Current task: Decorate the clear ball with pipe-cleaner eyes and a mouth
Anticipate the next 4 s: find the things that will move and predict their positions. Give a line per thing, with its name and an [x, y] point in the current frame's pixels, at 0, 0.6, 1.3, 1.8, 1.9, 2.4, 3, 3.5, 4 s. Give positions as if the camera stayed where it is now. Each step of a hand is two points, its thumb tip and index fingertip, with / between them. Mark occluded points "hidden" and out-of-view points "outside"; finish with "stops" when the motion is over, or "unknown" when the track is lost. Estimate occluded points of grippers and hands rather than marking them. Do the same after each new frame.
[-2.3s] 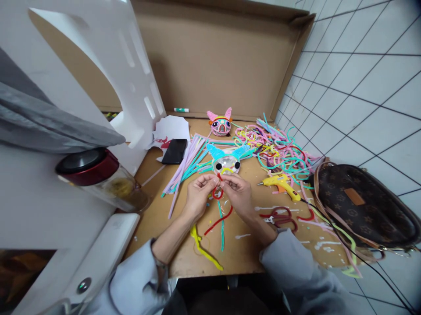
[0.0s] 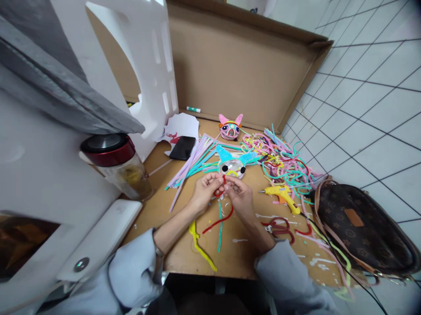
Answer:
right hand: [224, 186]/[223, 178] [227, 186]/[221, 178] [228, 184]/[223, 179] [241, 176]/[238, 189] [238, 177]/[236, 185] [228, 182]/[230, 183] [230, 180]/[231, 186] [229, 184]/[240, 187] [230, 184]/[241, 187]

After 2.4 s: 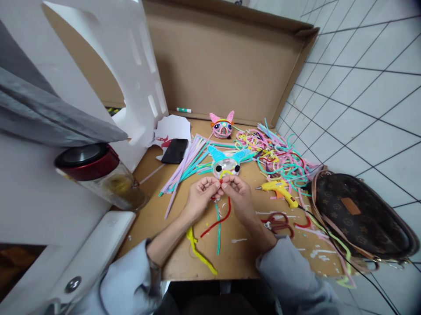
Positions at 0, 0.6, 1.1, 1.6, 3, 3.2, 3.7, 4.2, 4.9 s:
red pipe cleaner: [218, 189] [218, 189] [218, 188] [220, 189] [221, 192] [221, 192] [222, 194] stops
left hand: [223, 183]/[219, 187] [223, 182]/[220, 187] [222, 182]/[218, 187] [225, 183]/[220, 189] [226, 185]/[222, 190] [227, 185]/[222, 191] [227, 185]/[222, 187] [228, 189]/[223, 192] [228, 186]/[221, 195]
right hand: [221, 183]/[224, 184] [223, 181]/[226, 187] [222, 185]/[234, 187] [224, 185]/[235, 186] [224, 186]/[236, 186] [224, 186]/[237, 186] [228, 185]/[239, 183] stops

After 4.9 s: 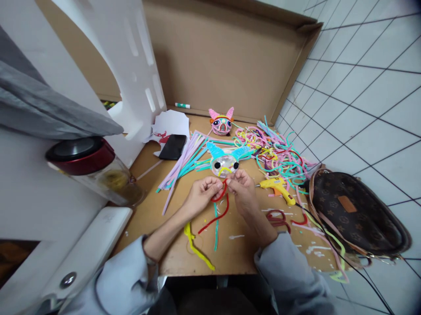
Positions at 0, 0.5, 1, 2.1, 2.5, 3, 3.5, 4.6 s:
red pipe cleaner: [220, 192] [218, 189] [216, 189] [214, 194] [212, 186] [212, 194] [218, 196] [212, 193]
left hand: [226, 183]/[219, 192] [223, 180]/[218, 189] [222, 180]/[218, 181] [220, 183]/[216, 185] [218, 178]/[213, 180] [219, 184]/[215, 187] [221, 185]/[218, 186] [219, 183]/[218, 179]
right hand: [227, 181]/[238, 180] [227, 177]/[235, 176] [225, 179]/[234, 177] [224, 184]/[219, 181] [228, 178]/[227, 177] [220, 180]/[220, 187] stops

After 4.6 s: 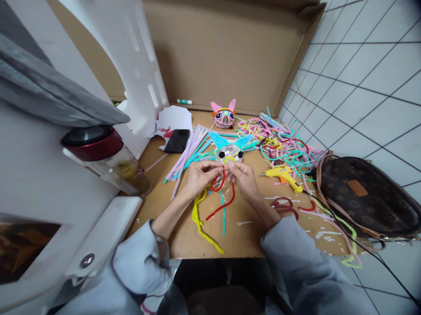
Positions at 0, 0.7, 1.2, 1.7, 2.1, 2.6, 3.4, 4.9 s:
red pipe cleaner: [218, 180] [219, 178] [219, 177] [203, 176] [203, 178] [204, 179] [207, 181] hidden
red pipe cleaner: [224, 206] [224, 206] [224, 206] [224, 206] [241, 207] [228, 182] [229, 165] [227, 175]
short teal pipe cleaner: [224, 213] [224, 213] [224, 213] [224, 213] [239, 213] stops
left hand: [225, 170]/[223, 167] [222, 168]/[222, 169] [221, 166]/[217, 169] [205, 164]/[204, 171] [204, 164]/[203, 164] [231, 177]/[229, 173] [217, 161]/[212, 158] [219, 158]/[222, 159]
right hand: [229, 162]/[226, 172] [225, 170]/[219, 168] [234, 164]/[227, 156] [236, 181]/[237, 184] [234, 190]/[234, 190] [235, 163]/[241, 165] [247, 151]/[247, 154] [235, 159]/[236, 162]

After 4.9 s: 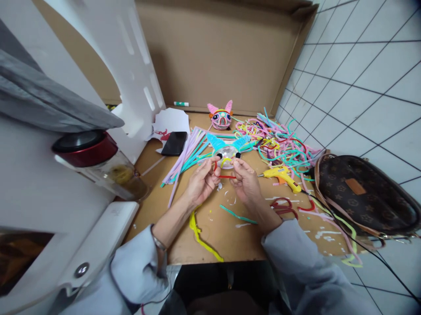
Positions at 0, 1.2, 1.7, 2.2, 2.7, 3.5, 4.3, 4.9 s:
red pipe cleaner: [224, 177] [220, 158] [216, 170] [226, 179] [225, 182] [225, 181] [228, 181] [217, 168]
left hand: [217, 160]/[219, 160] [206, 156]/[206, 156] [203, 154]/[199, 156] [223, 167]/[220, 168] [226, 169]/[222, 170] [225, 170]/[223, 169] [228, 170]/[225, 173] [216, 161]/[213, 167]
right hand: [233, 160]/[233, 163] [241, 157]/[245, 159] [230, 164]/[232, 168] [226, 168]/[227, 170] [225, 171]/[223, 172] [226, 170]/[223, 173] [228, 165]/[228, 174] [220, 174]/[222, 177]

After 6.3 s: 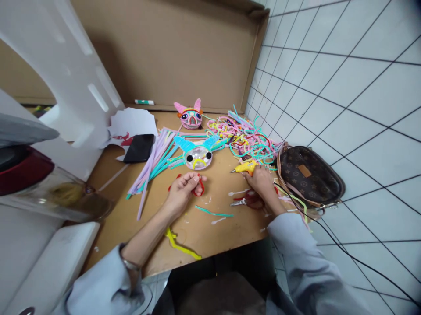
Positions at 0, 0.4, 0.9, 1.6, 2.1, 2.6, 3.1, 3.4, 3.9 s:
red pipe cleaner: [200, 186] [194, 183] [188, 181] [189, 180] [190, 176] stops
yellow hot glue gun: [250, 167] [248, 160] [220, 154] stops
left hand: [202, 177]/[200, 181] [198, 173]/[197, 178] [192, 170]/[189, 171] [193, 171]/[187, 171] [194, 171]/[190, 172] [195, 173]/[193, 174] stops
right hand: [246, 172]/[255, 170] [245, 168]/[253, 163] [222, 162]/[229, 153] stops

